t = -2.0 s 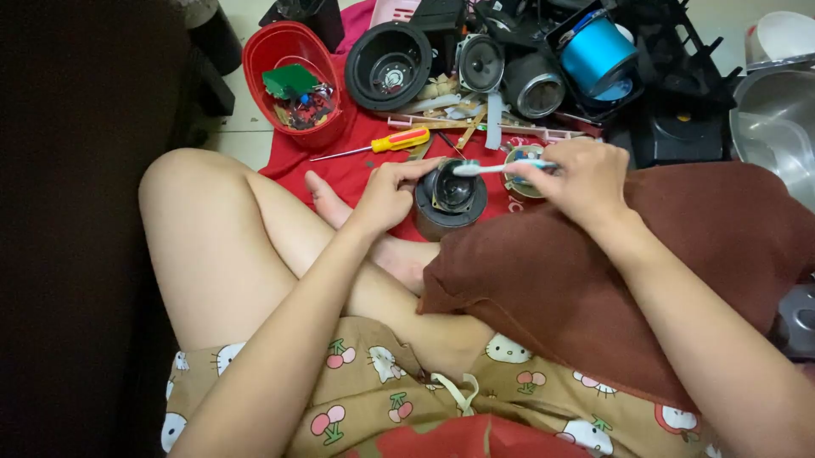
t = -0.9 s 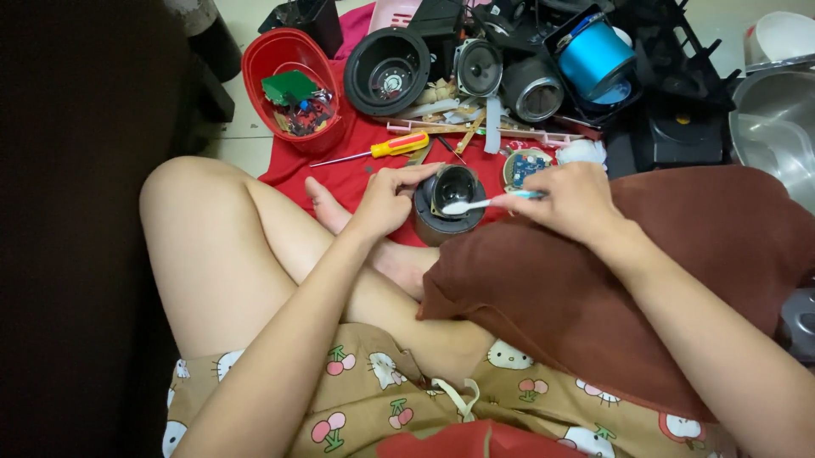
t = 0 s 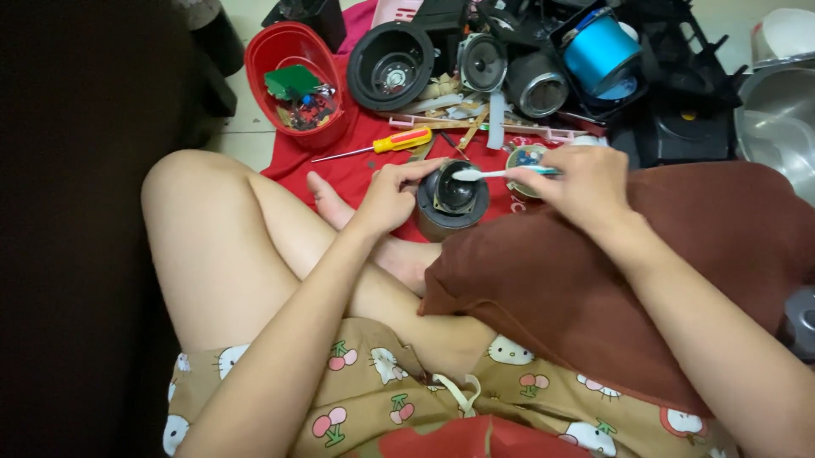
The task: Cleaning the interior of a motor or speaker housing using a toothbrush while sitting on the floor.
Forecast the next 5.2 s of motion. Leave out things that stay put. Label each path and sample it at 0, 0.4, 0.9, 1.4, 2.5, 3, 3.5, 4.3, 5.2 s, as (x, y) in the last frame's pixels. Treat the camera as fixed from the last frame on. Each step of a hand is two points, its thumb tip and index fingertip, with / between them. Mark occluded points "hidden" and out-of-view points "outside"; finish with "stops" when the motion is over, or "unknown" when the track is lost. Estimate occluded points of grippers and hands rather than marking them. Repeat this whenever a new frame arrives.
white and teal toothbrush: (506, 173) (491, 190) (515, 195) (483, 201) (494, 195) (496, 151) (485, 193) (511, 170) (523, 171)
right hand: (512, 178)/(540, 179) (498, 184)/(534, 201) (524, 197)/(561, 193) (487, 196)/(523, 195) (497, 194)/(521, 186) (505, 157)/(521, 163) (497, 197)/(512, 193) (519, 174)/(542, 181) (532, 176)/(547, 175)

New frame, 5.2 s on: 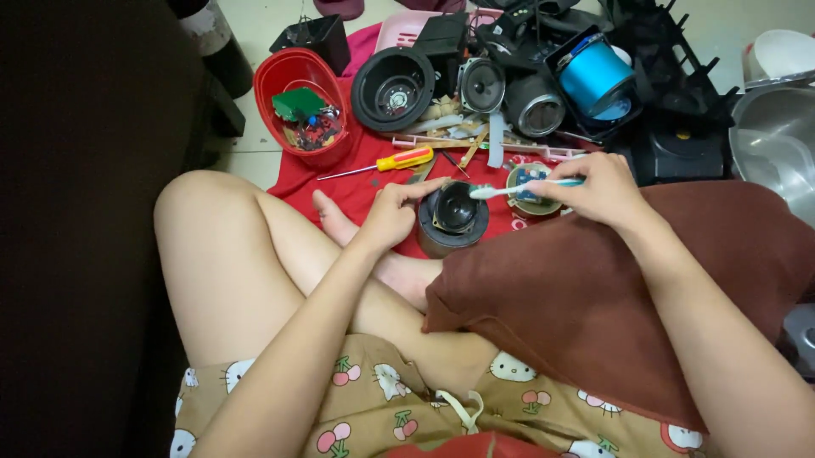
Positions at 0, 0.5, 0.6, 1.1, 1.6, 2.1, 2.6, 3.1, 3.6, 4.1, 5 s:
white and teal toothbrush: (523, 187) (508, 180) (518, 201) (516, 197) (516, 196) (508, 195) (495, 199) (500, 203) (505, 220) (493, 206) (488, 216)
right hand: (532, 191)/(547, 191) (519, 181)/(528, 177) (530, 203)/(535, 198) (530, 199)/(534, 196) (529, 198)/(531, 192) (519, 200)/(527, 195) (510, 204)/(511, 197) (514, 206)/(515, 200) (513, 220)/(519, 212) (504, 206)/(510, 198) (498, 214)/(507, 205)

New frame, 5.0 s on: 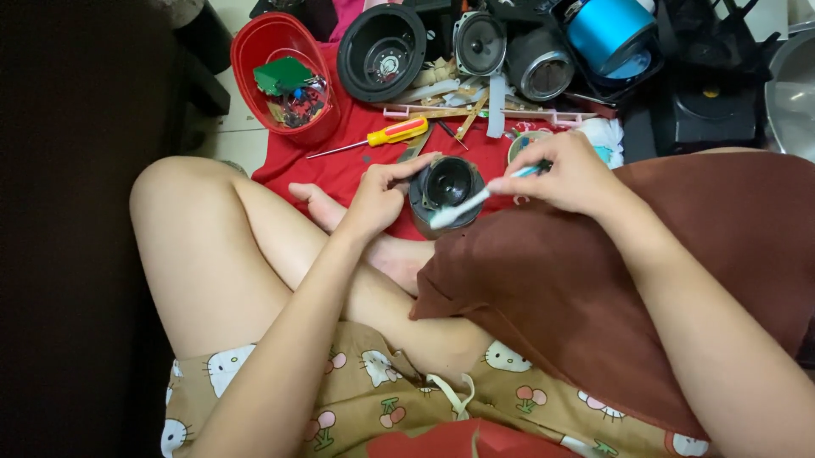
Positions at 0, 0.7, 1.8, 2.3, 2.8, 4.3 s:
white and teal toothbrush: (488, 193) (497, 173) (502, 163) (498, 194) (506, 178) (493, 187)
right hand: (498, 192)/(508, 181) (509, 177)/(515, 169) (513, 165)/(523, 156) (507, 194)/(515, 180) (517, 179)/(527, 169) (503, 188)/(512, 177)

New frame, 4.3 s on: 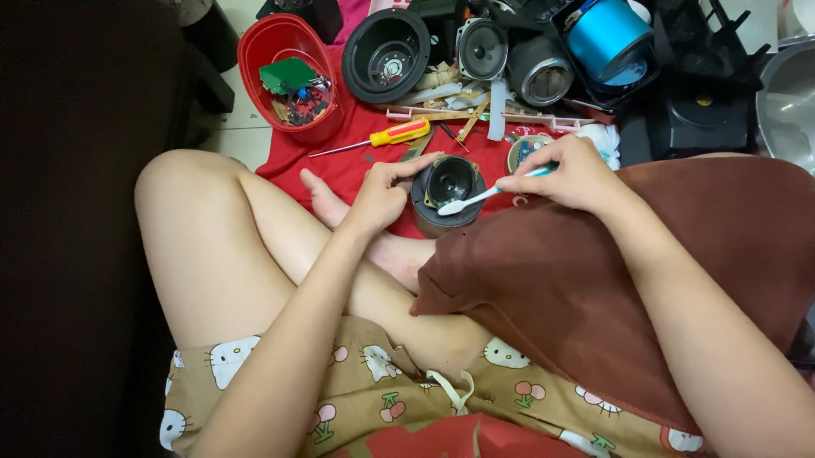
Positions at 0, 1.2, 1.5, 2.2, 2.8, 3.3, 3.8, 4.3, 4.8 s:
white and teal toothbrush: (497, 190) (503, 188) (503, 190) (515, 172) (512, 178) (506, 187) (514, 178) (506, 184) (507, 184)
right hand: (507, 190)/(516, 181) (512, 187)/(521, 179) (510, 187)/(519, 179) (527, 172)/(540, 163) (522, 177)/(532, 167) (516, 188)/(527, 177) (525, 177)/(538, 168) (515, 184)/(526, 174) (518, 184)/(529, 174)

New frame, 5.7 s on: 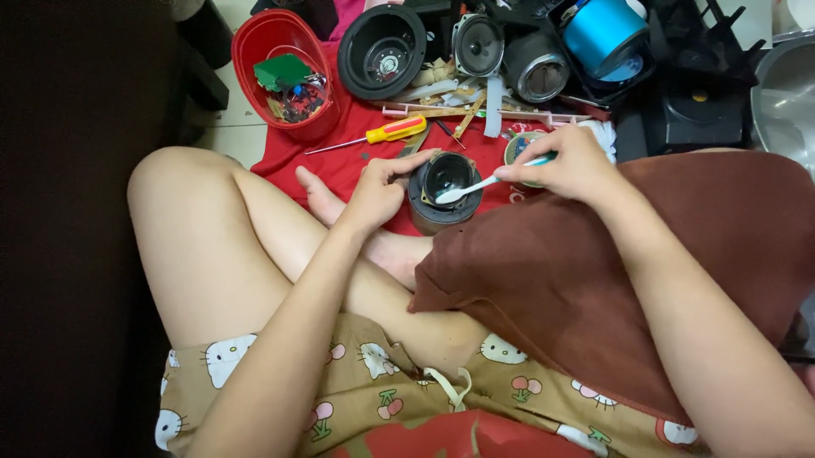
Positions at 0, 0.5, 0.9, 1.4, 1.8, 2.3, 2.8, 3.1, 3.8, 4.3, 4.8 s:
white and teal toothbrush: (494, 179) (501, 163) (506, 166) (494, 165) (502, 169) (504, 162) (503, 173) (506, 171) (497, 170) (503, 160) (504, 149)
right hand: (503, 179)/(513, 167) (510, 163)/(522, 152) (515, 165)/(527, 153) (502, 167)/(515, 153) (509, 168)/(522, 157) (513, 161)/(524, 149) (514, 172)/(526, 158) (514, 171)/(527, 158) (504, 169)/(517, 154) (513, 158)/(524, 147) (511, 150)/(523, 142)

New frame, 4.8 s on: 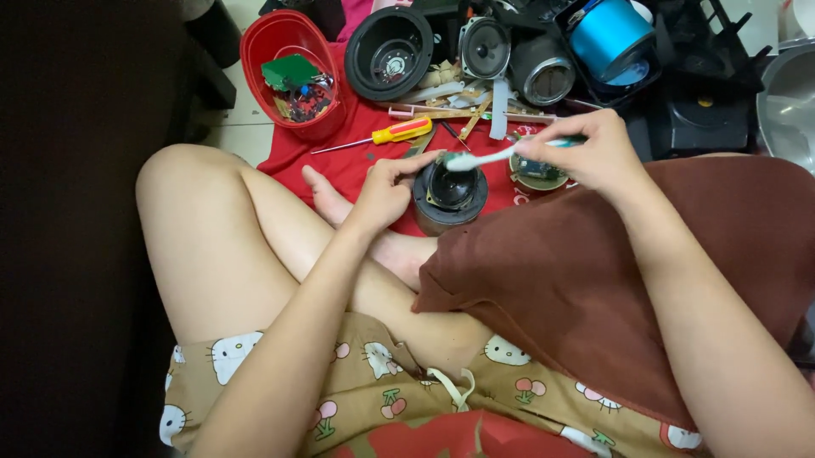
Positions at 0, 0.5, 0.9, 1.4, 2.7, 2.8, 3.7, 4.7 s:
white and teal toothbrush: (512, 153) (526, 184) (530, 176) (549, 140) (522, 190) (520, 190) (515, 196) (526, 192)
left hand: (416, 177)/(448, 150) (436, 188)/(448, 134) (431, 214)/(457, 151) (421, 199)/(430, 165) (430, 207)/(425, 173) (426, 211)/(426, 177) (418, 203)/(422, 170) (430, 211)/(434, 168)
right hand: (519, 154)/(530, 147) (536, 185)/(550, 170) (542, 178)/(558, 165) (558, 139)/(580, 136) (532, 190)/(553, 190) (529, 192)/(553, 189) (521, 197)/(542, 196) (538, 189)/(568, 192)

